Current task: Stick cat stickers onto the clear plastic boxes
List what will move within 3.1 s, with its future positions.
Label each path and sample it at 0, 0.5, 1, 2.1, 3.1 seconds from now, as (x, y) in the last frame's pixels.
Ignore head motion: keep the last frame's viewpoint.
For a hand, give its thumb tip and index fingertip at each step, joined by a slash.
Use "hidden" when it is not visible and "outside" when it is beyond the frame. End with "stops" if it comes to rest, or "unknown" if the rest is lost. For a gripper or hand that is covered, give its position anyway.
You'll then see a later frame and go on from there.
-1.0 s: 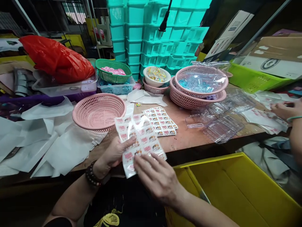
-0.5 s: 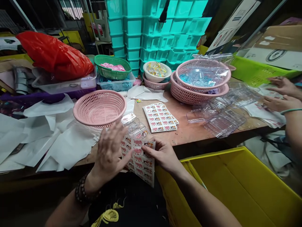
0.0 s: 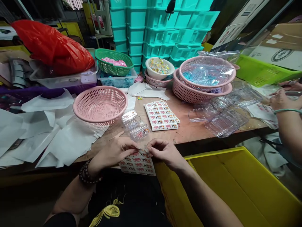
cat sticker sheet: (138, 163) (139, 161) (140, 159) (130, 160) (119, 162)
single cat sticker: hidden hidden hidden (138, 154) (136, 122)
left hand: (137, 150)/(139, 152) (138, 150)/(136, 154) (138, 149)/(140, 152) (134, 149)/(133, 153) (127, 135)/(130, 133)
right hand: (145, 148)/(149, 151) (144, 150)/(147, 152) (143, 149)/(146, 152) (143, 167)/(137, 169) (137, 120)/(142, 121)

